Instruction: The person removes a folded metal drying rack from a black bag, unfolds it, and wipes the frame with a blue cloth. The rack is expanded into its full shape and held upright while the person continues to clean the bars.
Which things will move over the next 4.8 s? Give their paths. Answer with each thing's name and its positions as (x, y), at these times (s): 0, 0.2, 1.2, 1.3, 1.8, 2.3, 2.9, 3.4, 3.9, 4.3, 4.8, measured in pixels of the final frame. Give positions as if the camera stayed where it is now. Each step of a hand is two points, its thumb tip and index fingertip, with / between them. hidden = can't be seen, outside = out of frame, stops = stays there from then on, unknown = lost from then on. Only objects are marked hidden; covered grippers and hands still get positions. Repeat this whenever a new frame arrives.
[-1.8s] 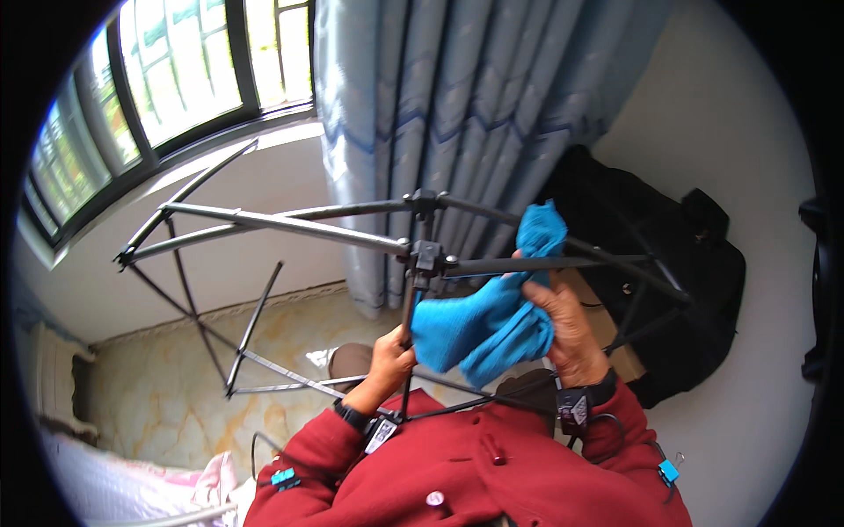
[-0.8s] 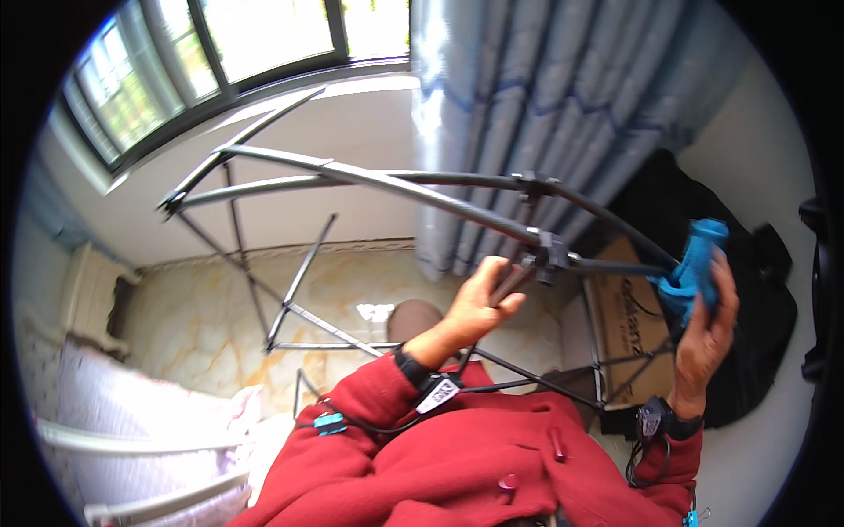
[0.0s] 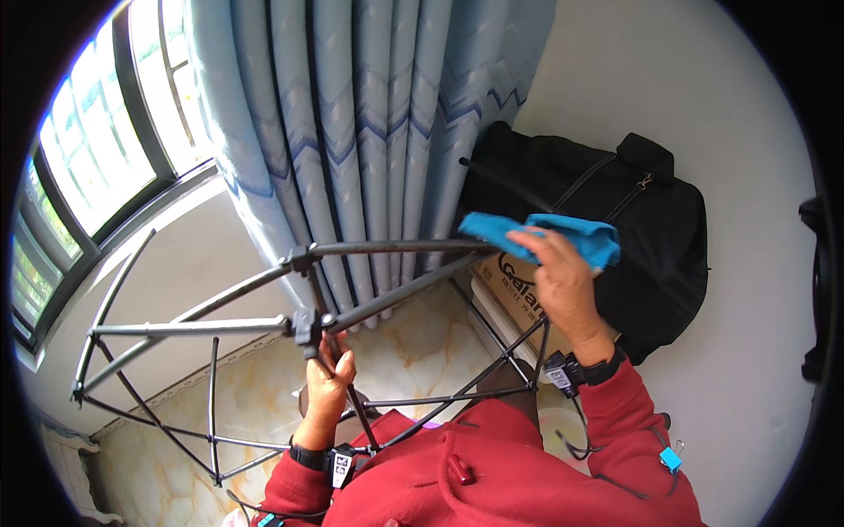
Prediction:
folding metal drying rack: (323, 323) (332, 335) (322, 341) (339, 342) (347, 315) (373, 294) (396, 286) (391, 281) (380, 304) (378, 313) (348, 355)
blue cloth: (541, 237) (545, 235) (533, 233) (472, 258) (494, 265) (526, 215) (546, 256) (578, 288) (592, 282) (541, 354) (547, 369)
left hand: (352, 355)/(342, 335) (354, 364)/(344, 337) (344, 296)/(322, 305) (353, 305)/(334, 308) (319, 297)/(324, 295) (328, 298)/(326, 307) (329, 302)/(330, 307) (319, 295)/(321, 299) (304, 295)/(306, 301) (304, 290)/(306, 296) (275, 298)/(279, 301)
right hand: (546, 263)/(517, 233) (549, 263)/(520, 234) (512, 251)/(505, 227) (466, 272)/(458, 240) (510, 302)/(501, 280) (522, 228)/(523, 198) (565, 275)/(559, 253) (606, 299)/(604, 292) (588, 283)/(583, 282) (565, 342)/(569, 338) (534, 354)/(536, 350)

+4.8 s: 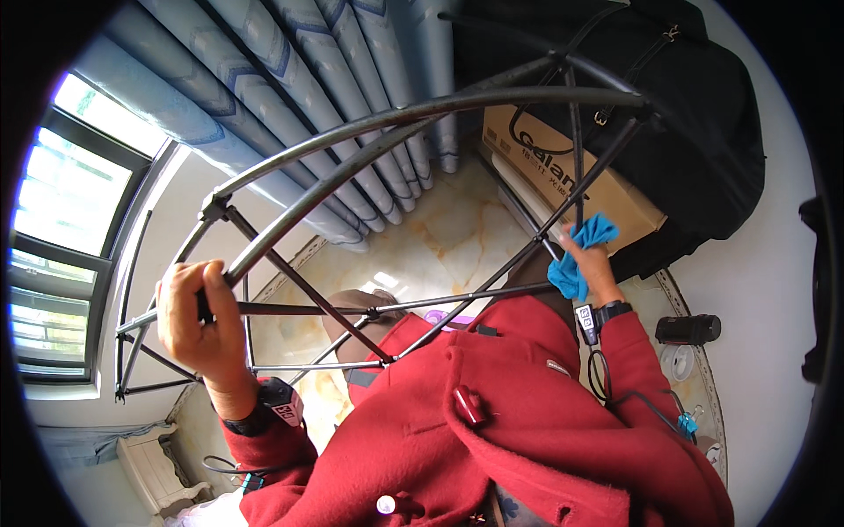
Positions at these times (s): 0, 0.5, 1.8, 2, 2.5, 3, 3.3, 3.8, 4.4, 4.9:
folding metal drying rack: (323, 283) (309, 265) (207, 358) (218, 326) (236, 306) (221, 290) (217, 301) (216, 342) (210, 361) (200, 380)
blue cloth: (578, 257) (565, 228) (338, 300) (403, 320) (413, 344) (400, 224) (381, 222) (348, 240) (325, 249) (355, 289)
left hand: (209, 269)/(212, 272) (143, 405)/(157, 399) (340, 360)/(342, 330) (410, 411)/(424, 359) (412, 413)/(417, 377) (396, 417)/(394, 388) (390, 431)/(372, 388) (358, 436)/(334, 375) (357, 401)/(345, 392) (317, 456)/(320, 441)
right hand: (561, 238)/(564, 233) (534, 221)/(539, 206) (301, 314)/(291, 294) (359, 302)/(325, 278) (396, 266)/(371, 270) (400, 203)/(371, 200) (397, 204)/(371, 198) (363, 217)/(340, 208) (334, 222)/(312, 220) (347, 261)/(336, 257)

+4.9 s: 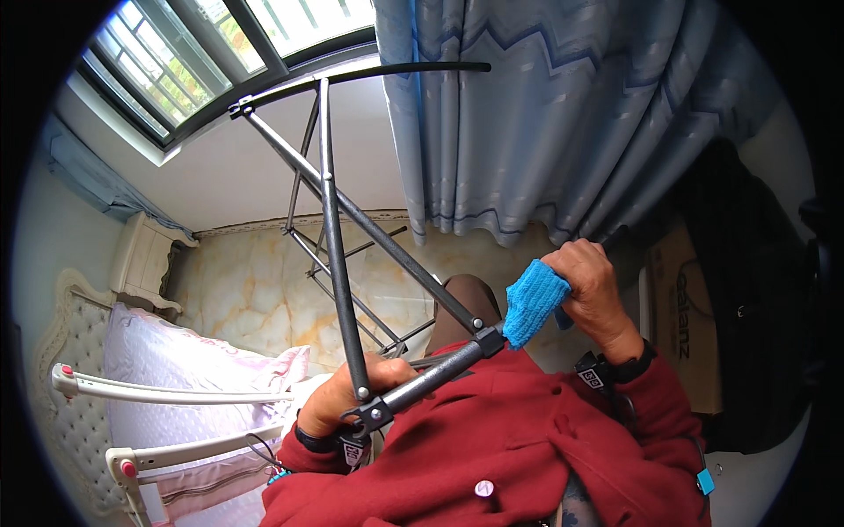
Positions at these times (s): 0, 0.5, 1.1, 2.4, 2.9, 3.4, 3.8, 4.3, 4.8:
folding metal drying rack: (340, 250) (385, 239) (533, 230) (506, 193) (491, 218) (478, 210) (474, 213) (460, 228) (467, 241)
blue cloth: (534, 300) (558, 347) (622, 387) (687, 284) (633, 275) (646, 265) (522, 327) (491, 293) (511, 269)
left hand: (408, 403)/(414, 392) (420, 435)/(429, 423) (530, 399)/(534, 388) (623, 256)/(604, 239) (489, 324)/(481, 306) (478, 309)/(473, 303) (473, 298)/(467, 289) (463, 297)/(461, 286) (503, 325)/(522, 312)
right hand: (545, 277)/(544, 267) (577, 326)/(576, 316) (620, 374)/(628, 360) (689, 311)/(694, 283) (580, 282)/(578, 270) (623, 287)/(609, 258) (568, 327)/(555, 316) (532, 277)/(533, 249) (552, 247)/(527, 231)

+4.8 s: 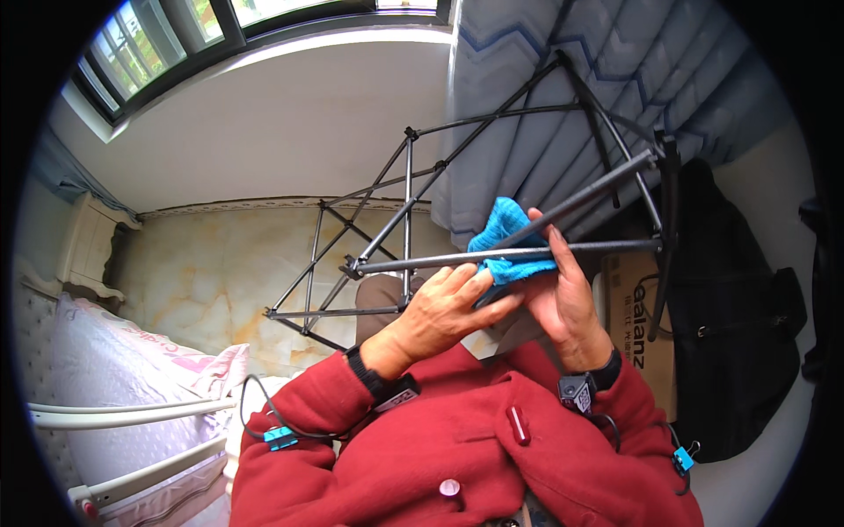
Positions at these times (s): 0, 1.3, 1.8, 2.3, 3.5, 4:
folding metal drying rack: (462, 211) (456, 212) (475, 201) (501, 191) (550, 177) (528, 167)
blue cloth: (508, 248) (436, 308) (428, 279) (472, 280) (562, 323) (533, 314)
left hand: (488, 310)/(516, 295) (430, 305)/(454, 276) (419, 288)/(439, 248) (467, 297)/(481, 256) (581, 329)/(573, 310) (565, 291)/(581, 265)
right hand: (557, 228)/(529, 210) (572, 218)/(544, 205) (564, 225)/(535, 214) (568, 253)/(538, 240) (703, 390)/(688, 353) (636, 320)/(672, 290)

